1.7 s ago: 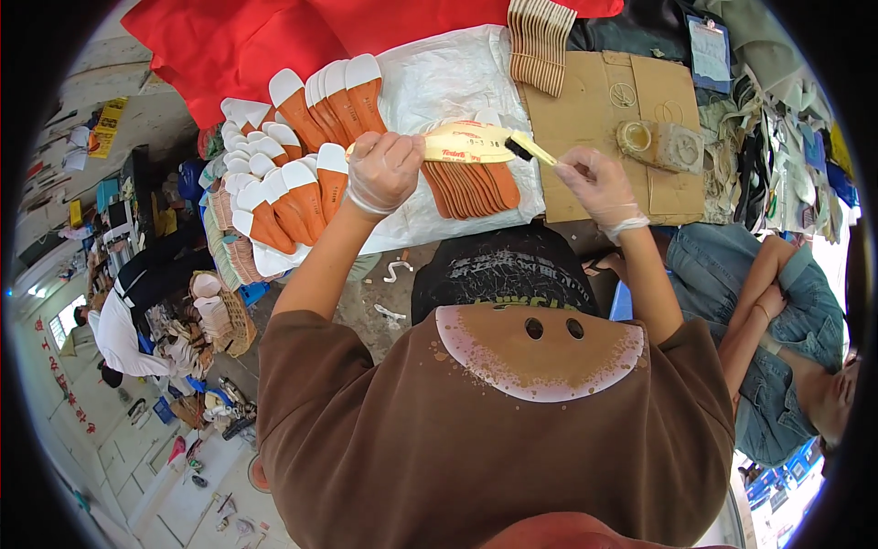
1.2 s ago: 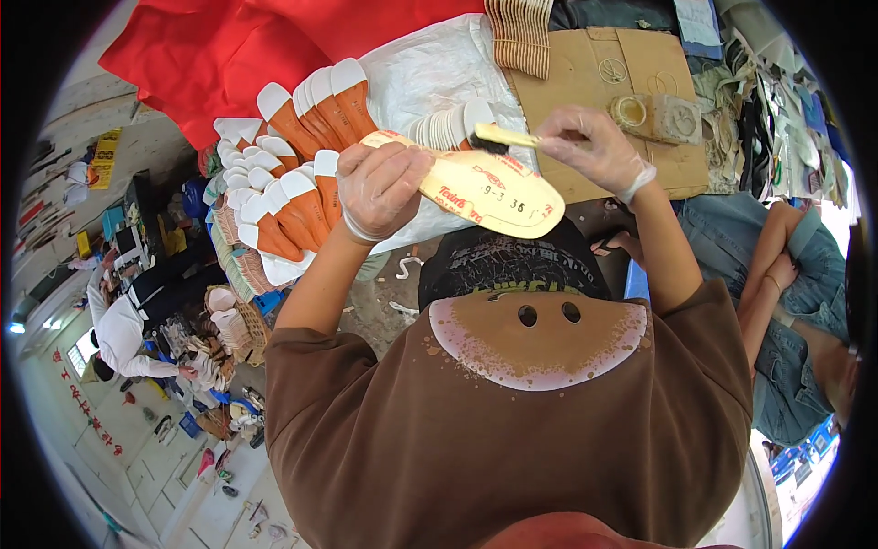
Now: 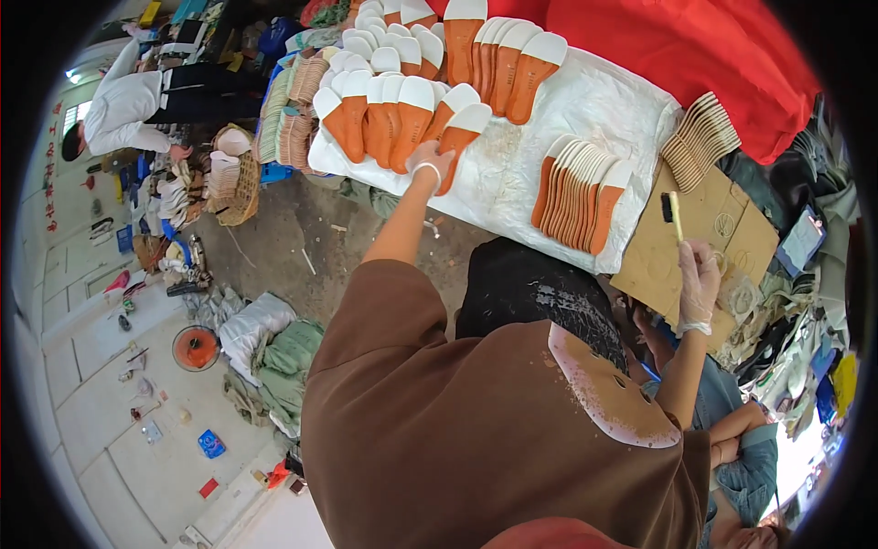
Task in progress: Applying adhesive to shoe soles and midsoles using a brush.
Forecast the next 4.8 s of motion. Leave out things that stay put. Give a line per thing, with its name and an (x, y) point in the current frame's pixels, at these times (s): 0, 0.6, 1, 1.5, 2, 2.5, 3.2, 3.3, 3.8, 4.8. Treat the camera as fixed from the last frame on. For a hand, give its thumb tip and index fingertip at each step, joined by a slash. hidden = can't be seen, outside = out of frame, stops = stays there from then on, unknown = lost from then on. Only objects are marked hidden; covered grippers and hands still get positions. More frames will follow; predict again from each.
yellow-handled glue brush: (676, 220) (681, 239) (711, 272) (705, 265) (671, 271) (702, 254) (669, 288) (672, 301) (688, 289) (709, 269)
orange and white insole: (460, 141) (461, 125) (504, 133) stops
orange and white insole: (609, 206) (609, 206) (609, 206) (609, 206) (611, 213) (655, 228) (646, 235) (647, 222) (653, 213) (720, 205)
left hand: (454, 150)/(440, 149) (456, 136)/(441, 137) (495, 131)/(477, 104) (611, 182)/(610, 153) (616, 190)/(620, 167) (684, 188)/(680, 176) (692, 171)/(692, 164) (684, 154)/(685, 148) (677, 135)/(679, 129) (687, 250)/(695, 229)
right hand: (684, 246)/(683, 245) (686, 263)/(685, 266) (706, 285)/(706, 292) (698, 275)/(698, 282) (680, 282)/(669, 280) (700, 279)/(694, 275) (680, 304)/(684, 295) (683, 314)/(686, 306) (698, 306)/(699, 298) (700, 293)/(690, 292)

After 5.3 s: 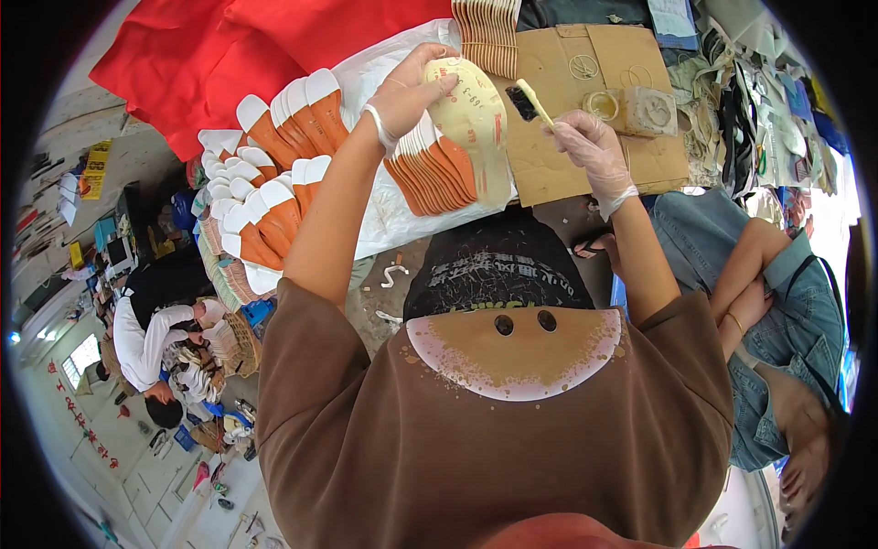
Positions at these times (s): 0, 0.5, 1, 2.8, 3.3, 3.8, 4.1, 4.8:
yellow-handled glue brush: (536, 106) (511, 109) (549, 147) (491, 124) (510, 100) (520, 112) (528, 87) (504, 157)
orange and white insole: (475, 126) (460, 169) (439, 112) (474, 153) (453, 160) (452, 167) (446, 144) (410, 166)
left hand: (456, 79)/(457, 64) (432, 84)/(452, 73) (359, 78)/(375, 65) (467, 153)/(468, 151) (447, 152)/(450, 151) (443, 160)/(449, 161) (432, 165)/(427, 164) (378, 178)/(380, 170)
right hand: (553, 129)/(547, 132) (537, 122)/(539, 113) (569, 161)/(571, 158) (508, 135)/(524, 118) (532, 113)/(549, 108) (539, 134)/(554, 127) (545, 110)/(556, 113) (529, 174)/(540, 175)

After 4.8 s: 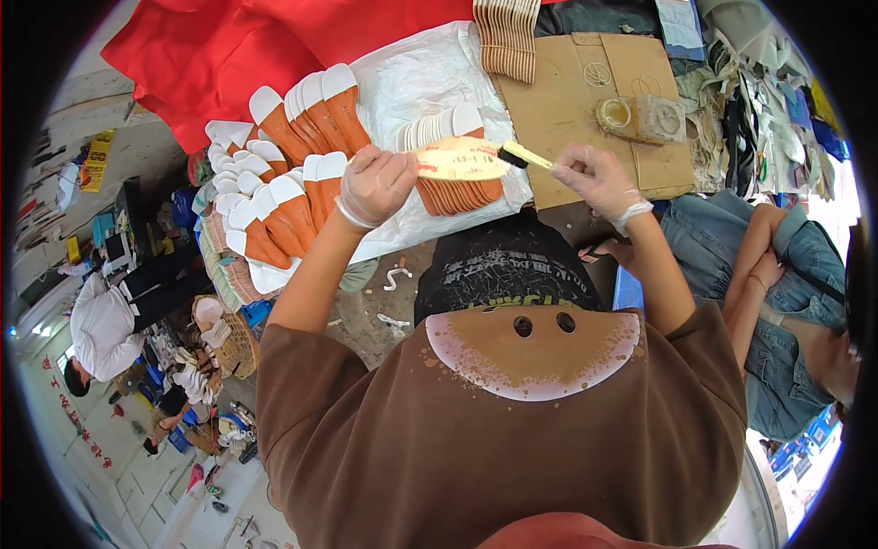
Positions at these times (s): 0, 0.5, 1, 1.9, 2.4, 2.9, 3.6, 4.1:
yellow-handled glue brush: (531, 156) (517, 159) (558, 119) (568, 121) (623, 123) (626, 123) (583, 118) (559, 133)
orange and white insole: (439, 161) (444, 179) (342, 209) (334, 175) stops
orange and white insole: (469, 126) (469, 126) (469, 126) (469, 126) (469, 126) (469, 126) (516, 131) (517, 149)
left hand: (407, 171)/(410, 163) (407, 180)/(413, 166) (353, 213)/(345, 219) (320, 204)/(292, 215) (369, 156)/(331, 139) (469, 133)/(457, 101) (489, 89)/(490, 81) (496, 74)/(505, 70)
right hand: (556, 174)/(564, 175) (548, 174)/(550, 164) (577, 140)/(573, 143) (584, 143)/(587, 148) (622, 133)/(630, 141) (619, 135)/(617, 145) (602, 137)/(596, 141) (583, 143)/(587, 129)

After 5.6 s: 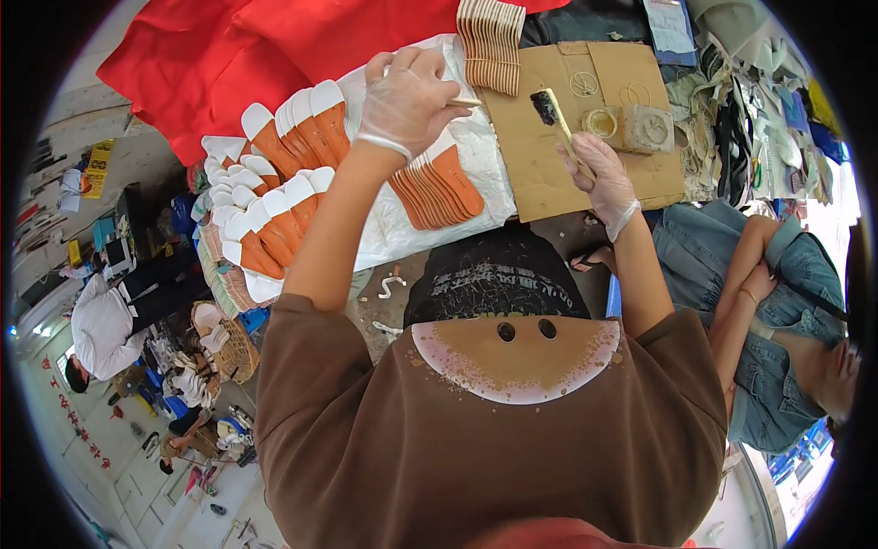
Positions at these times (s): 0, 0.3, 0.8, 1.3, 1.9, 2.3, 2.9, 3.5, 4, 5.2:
yellow-handled glue brush: (560, 121) (527, 120) (499, 109) (556, 151) (514, 170) (497, 162) (510, 107) (545, 59) (513, 115) (458, 146)
orange and white insole: (460, 103) (441, 156) (459, 176) (446, 117) (468, 116) (463, 114) (481, 122) (487, 147) (474, 165) (425, 138)
left hand: (458, 108)/(445, 93) (449, 102)/(448, 91) (431, 80)/(443, 80) (368, 86)/(378, 78) (458, 158)/(453, 148) (448, 159)/(438, 151) (468, 122)/(456, 104) (487, 157)/(487, 155) (469, 171)/(470, 170) (408, 155)/(409, 156)
right hand: (576, 141)/(570, 138) (544, 145)/(542, 152) (522, 130)/(525, 126) (573, 172)/(576, 170) (534, 181)/(540, 171) (520, 177)/(524, 170) (497, 144)/(518, 117) (536, 93)/(557, 82) (535, 129)/(553, 123) (486, 158)/(502, 160)

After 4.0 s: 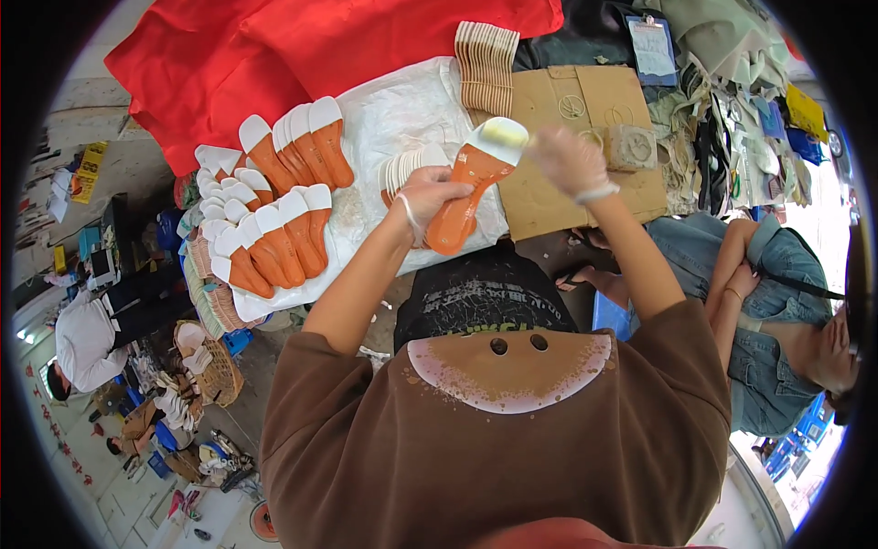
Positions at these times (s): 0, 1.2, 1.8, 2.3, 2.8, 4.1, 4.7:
yellow-handled glue brush: (510, 135) (458, 163) (491, 186) (526, 213) (541, 138) (594, 158) (598, 172)
orange and white insole: (475, 181) (430, 153) (465, 177) (415, 217) (308, 224) (334, 210) (334, 210)
left hand: (469, 187)/(469, 187) (409, 172)/(411, 173) (412, 192)/(423, 182) (411, 203)/(408, 186) (333, 240)/(325, 246) (428, 167)/(416, 137) (434, 177)/(429, 155)
right hand: (531, 148)/(547, 142) (486, 175)/(499, 178) (515, 193)/(518, 190) (541, 210)/(543, 205) (556, 152)/(556, 163) (591, 169)/(587, 178) (604, 180)/(588, 182)

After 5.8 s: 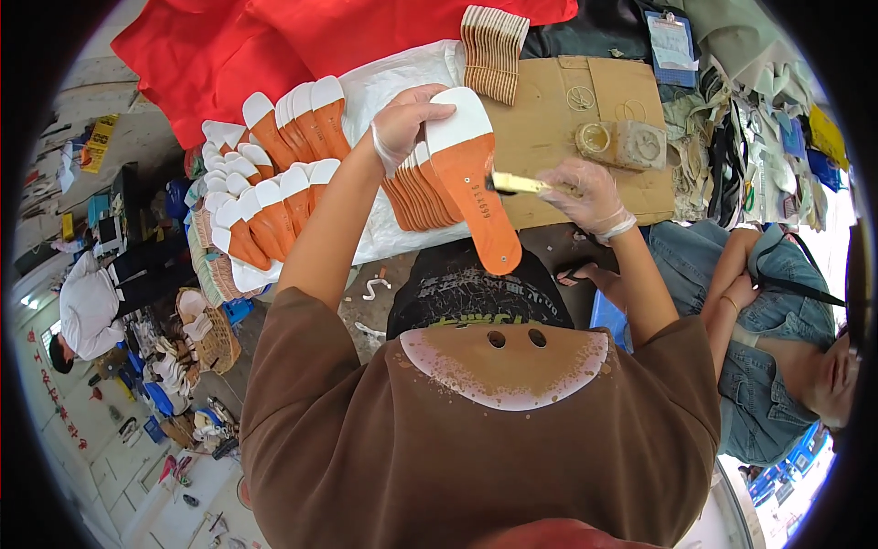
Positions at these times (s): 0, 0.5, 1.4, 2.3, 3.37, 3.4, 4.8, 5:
yellow-handled glue brush: (521, 184) (570, 177) (547, 154) (514, 128) (484, 185) (479, 194) (520, 106) (503, 135)
orange and white insole: (472, 180) (453, 128) (473, 86) (458, 174) (461, 124) (459, 125) (474, 176) (464, 178)
left hand: (452, 109)/(464, 101) (391, 84)/(395, 68) (481, 154)/(451, 119) (440, 89)/(454, 90) (432, 153)/(421, 142) (431, 153)/(420, 142) (469, 177)/(471, 175) (457, 177)/(461, 174)
right hand: (546, 193)/(549, 181) (585, 194)/(585, 185) (554, 178)/(547, 183) (535, 142)/(541, 135) (502, 193)/(509, 193) (501, 196)/(508, 196) (523, 135)/(544, 133) (520, 152)/(538, 144)

